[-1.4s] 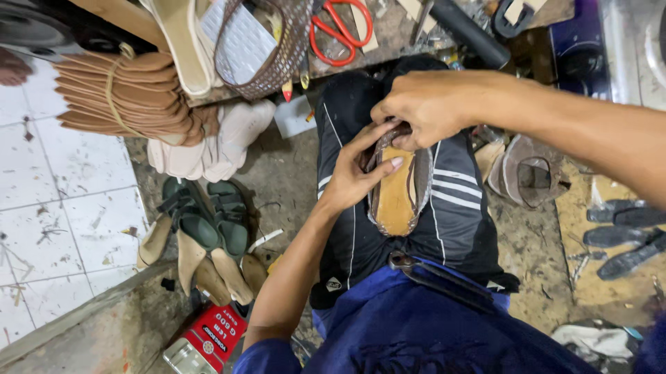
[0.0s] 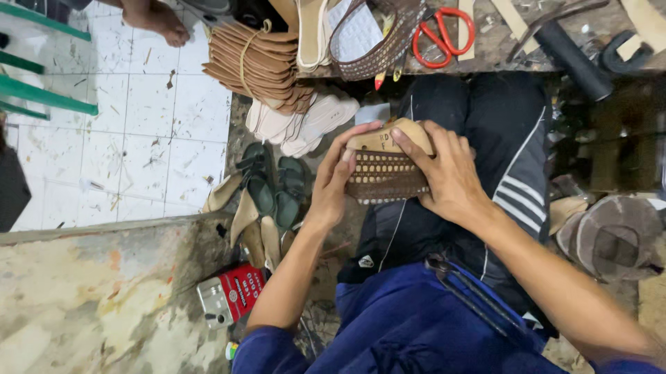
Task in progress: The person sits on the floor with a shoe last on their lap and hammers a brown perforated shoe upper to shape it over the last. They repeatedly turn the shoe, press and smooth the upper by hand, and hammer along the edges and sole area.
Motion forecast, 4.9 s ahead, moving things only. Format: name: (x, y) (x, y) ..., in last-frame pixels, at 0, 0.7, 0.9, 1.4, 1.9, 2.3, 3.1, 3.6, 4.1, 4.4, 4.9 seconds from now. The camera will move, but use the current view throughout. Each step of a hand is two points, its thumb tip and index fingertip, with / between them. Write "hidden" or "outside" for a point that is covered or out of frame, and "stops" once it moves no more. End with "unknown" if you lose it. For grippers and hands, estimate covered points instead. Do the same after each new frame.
shoe last with brown perforated upper: (387, 163) (466, 139) (473, 139) (478, 120) (467, 123) (468, 123) (474, 116) (476, 109) (471, 105) stops
black metal pincers: (473, 296) (473, 300) (463, 287) (503, 215) (503, 166) (461, 189) (456, 174) (478, 165) (496, 154) (501, 152) (502, 152)
left hand: (349, 158)/(366, 123) (429, 154)/(399, 126) (432, 165)/(431, 133) (454, 139)/(459, 112) (423, 158)/(436, 125) (422, 160)/(438, 130) (442, 141)/(443, 103) (447, 137)/(456, 93) (459, 131)/(470, 80) (465, 125)/(477, 75) (469, 129)/(485, 80)
right hand: (420, 191)/(395, 134) (453, 266)/(470, 262) (448, 295)/(457, 284) (479, 201)/(484, 203) (477, 167)/(486, 174) (448, 196)/(462, 190) (450, 182)/(467, 177) (484, 177)/(488, 166) (496, 163)/(508, 158) (504, 165)/(511, 155) (511, 169)/(517, 154)

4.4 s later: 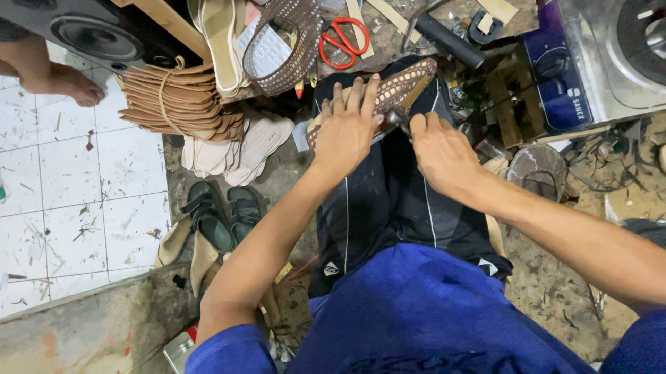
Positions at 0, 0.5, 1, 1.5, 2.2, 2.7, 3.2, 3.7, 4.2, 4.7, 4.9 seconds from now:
shoe last with brown perforated upper: (375, 101) (375, 103) (373, 109) (376, 117) (384, 115) (386, 108) (384, 98) (385, 101) (383, 100) (379, 106) (378, 104)
black metal pincers: (409, 131) (410, 131) (418, 132) (430, 247) stops
cobbler's hammer with black handle: (442, 35) (442, 35) (442, 35) (442, 35) (495, 65) (432, 135) (412, 133) (404, 137) (427, 148) (456, 132) (462, 115)
left hand: (378, 118)/(373, 73) (381, 120)/(380, 76) (386, 114)/(388, 77) (397, 115)/(393, 89) (380, 118)/(380, 82) (385, 110)/(382, 80) (350, 124)/(344, 94) (351, 127)/(343, 95) (348, 128)/(342, 97) (344, 130)/(338, 99) (343, 133)/(338, 102)
right hand: (419, 144)/(421, 134) (425, 145)/(425, 131) (410, 151)/(425, 143) (428, 199)/(424, 193) (476, 81)/(490, 77) (419, 148)/(426, 141) (400, 149)/(408, 139) (390, 150)/(392, 143) (408, 154)/(415, 143) (438, 130)/(441, 121) (443, 121)/(449, 106)

